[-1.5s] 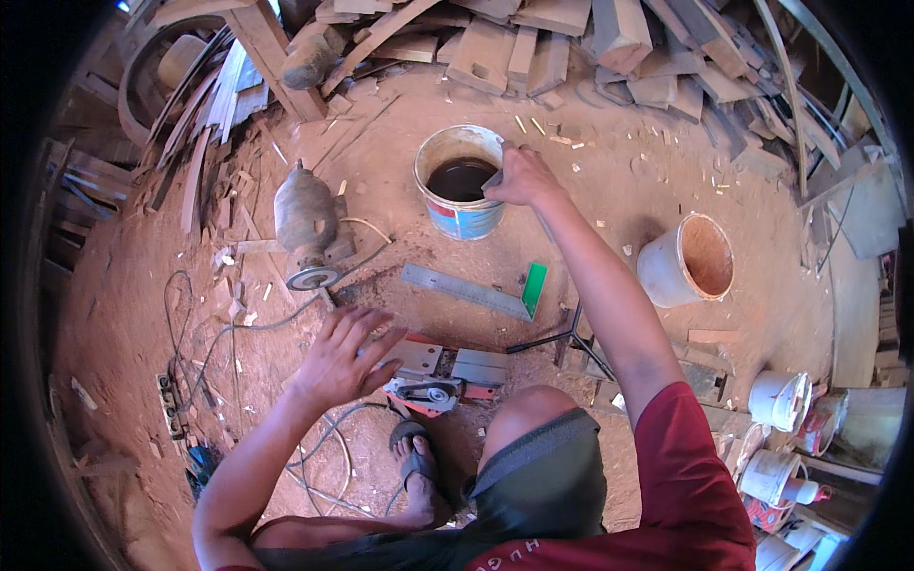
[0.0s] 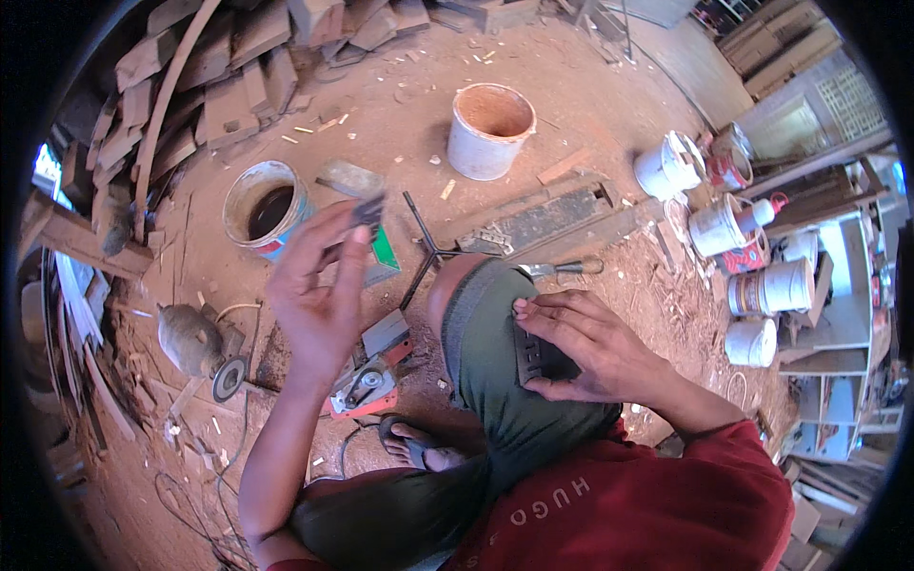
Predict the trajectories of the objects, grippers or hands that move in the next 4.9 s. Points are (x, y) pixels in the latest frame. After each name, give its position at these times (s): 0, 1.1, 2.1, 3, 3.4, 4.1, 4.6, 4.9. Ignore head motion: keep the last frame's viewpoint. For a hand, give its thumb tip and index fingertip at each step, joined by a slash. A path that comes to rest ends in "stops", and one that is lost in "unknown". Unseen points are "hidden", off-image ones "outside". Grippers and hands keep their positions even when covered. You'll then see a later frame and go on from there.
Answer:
slotted metal planer blade: (368, 214) (371, 249) (511, 346) (513, 353) (516, 353) (519, 356) (325, 280) (278, 370)
slotted metal planer blade: (527, 351) (515, 349) (524, 314) (577, 329) (552, 360) (556, 375) (519, 164) (456, 115)
left hand: (360, 237)/(357, 213) (356, 250)/(351, 232) (491, 329)/(487, 294) (487, 382)/(501, 318) (487, 383)/(498, 316) (518, 390)/(504, 327) (336, 322)/(293, 259) (266, 394)/(255, 359)
right hand: (539, 380)/(522, 318) (523, 391)/(518, 334) (534, 369)/(525, 281) (575, 364)/(582, 270) (563, 384)/(572, 354) (582, 395)/(563, 367) (520, 188)/(521, 136) (467, 136)/(448, 93)

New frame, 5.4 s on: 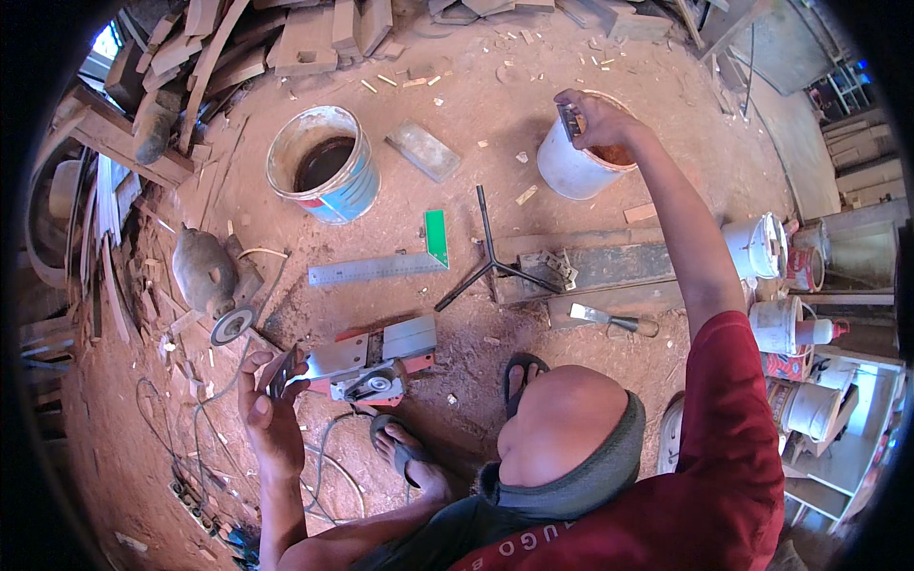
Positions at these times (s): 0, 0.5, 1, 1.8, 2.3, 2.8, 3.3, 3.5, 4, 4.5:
slotted metal planer blade: (283, 371) (317, 354) (353, 352) (371, 351) (371, 354) (373, 354) (374, 347) (385, 346) (389, 346) (382, 348)
left hand: (263, 400)/(266, 352) (317, 384)/(288, 337) (359, 375)/(341, 342) (399, 386)/(371, 374) (400, 385)/(374, 375) (397, 382)/(369, 367) (395, 385)/(370, 366) (396, 386)/(371, 365) stops
right hand: (579, 146)/(559, 98) (493, 158)/(475, 114) (373, 345)/(358, 338) (395, 337)/(375, 340) (395, 343)/(375, 348) (396, 344)/(383, 347) (380, 320)/(371, 316) (386, 324)/(391, 320) (389, 329)/(396, 322) (384, 333)/(384, 328)

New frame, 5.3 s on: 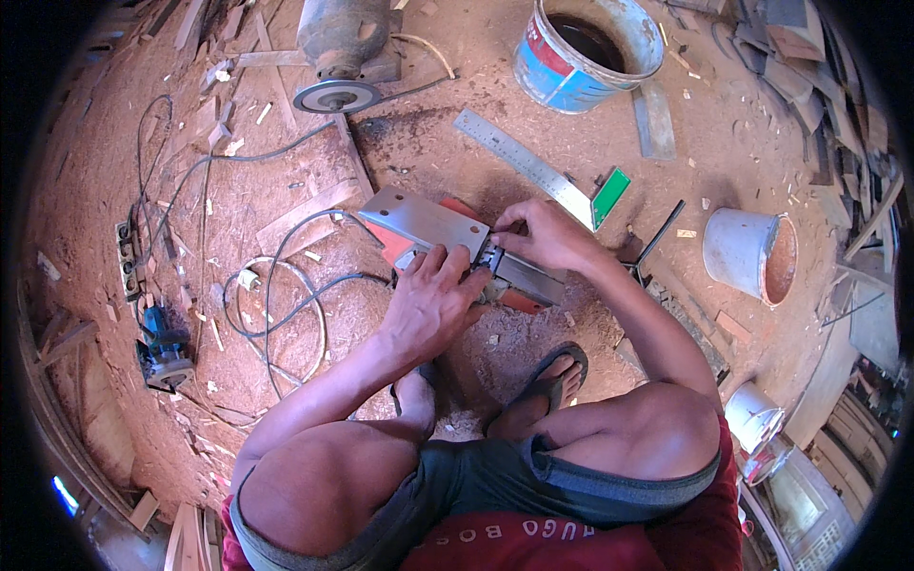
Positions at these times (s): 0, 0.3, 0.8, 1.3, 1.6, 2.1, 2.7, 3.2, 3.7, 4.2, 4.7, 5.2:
steel try square with green handle: (537, 168) (537, 168) (537, 168) (537, 168) (537, 168) (537, 168) (537, 168) (537, 168) (552, 182) (516, 211) (502, 217) (498, 219)
left hand: (478, 311)/(484, 273) (477, 310)/(483, 273) (480, 309)/(486, 273) (482, 309)/(486, 274) (482, 310)/(488, 272) (479, 310)/(480, 276) (478, 308)/(473, 282) (481, 302)/(446, 278) (469, 305)/(467, 274) stops
right hand: (496, 240)/(501, 234) (498, 240)/(502, 235) (499, 241)/(502, 236) (499, 241)/(502, 237) (497, 264)/(492, 253) (494, 267)/(492, 253) (494, 262)/(493, 250) (586, 210)/(613, 165) (629, 198)/(627, 183) (628, 189)/(615, 197) (602, 191)/(592, 198) (598, 196)/(591, 203)

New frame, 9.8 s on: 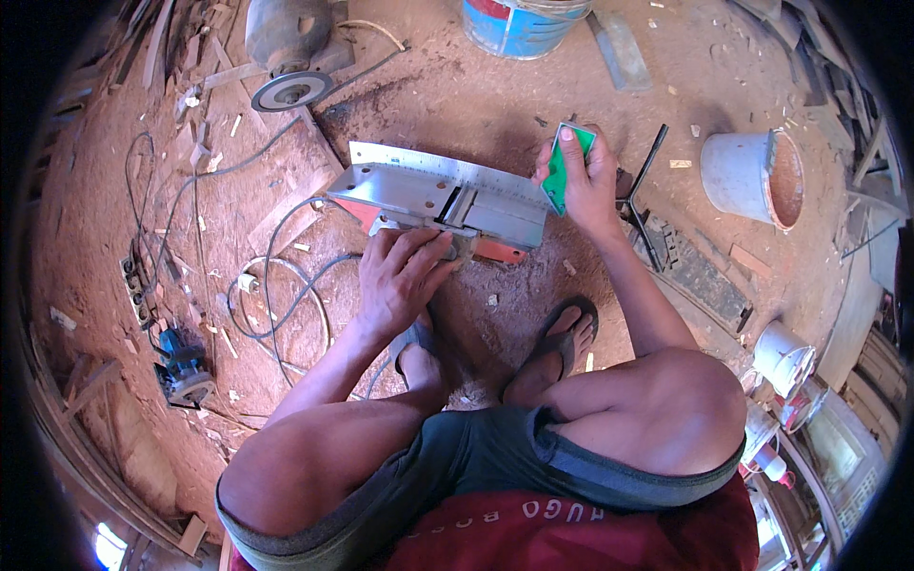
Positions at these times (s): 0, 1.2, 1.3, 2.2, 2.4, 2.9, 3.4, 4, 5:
steel try square with green handle: (468, 173) (448, 195) stops
right hand: (563, 130)/(557, 139) (562, 140)/(555, 152) (563, 143)/(558, 157) (563, 149)/(560, 162) stops

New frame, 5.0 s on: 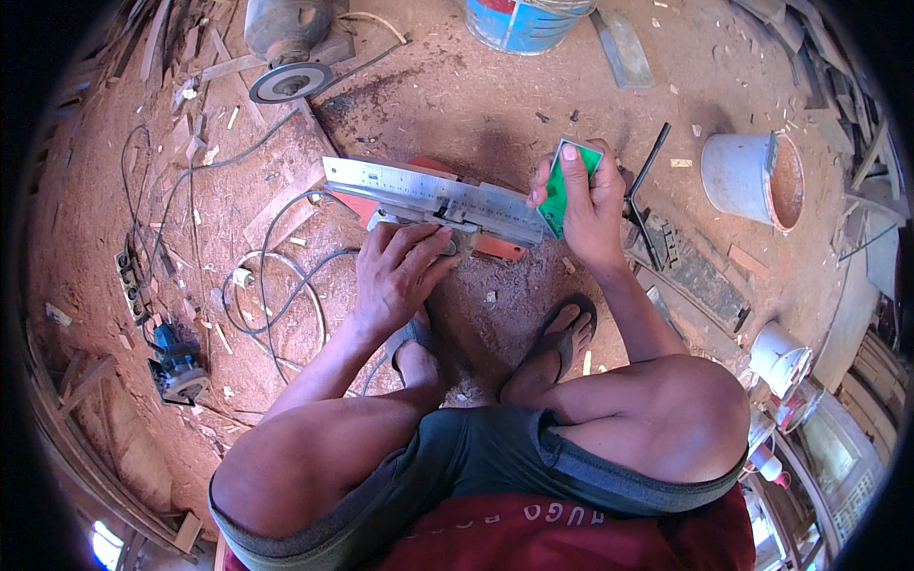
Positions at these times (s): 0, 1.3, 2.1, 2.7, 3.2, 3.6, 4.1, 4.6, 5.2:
steel try square with green handle: (454, 194) (454, 193) (455, 194) (462, 159) (469, 164) stops
right hand: (566, 147)/(559, 159) (567, 144)/(560, 157) (569, 144)/(565, 159) (589, 122)/(576, 135) (572, 114)/(563, 126) (568, 114)/(560, 128) (566, 120)/(560, 133) stops

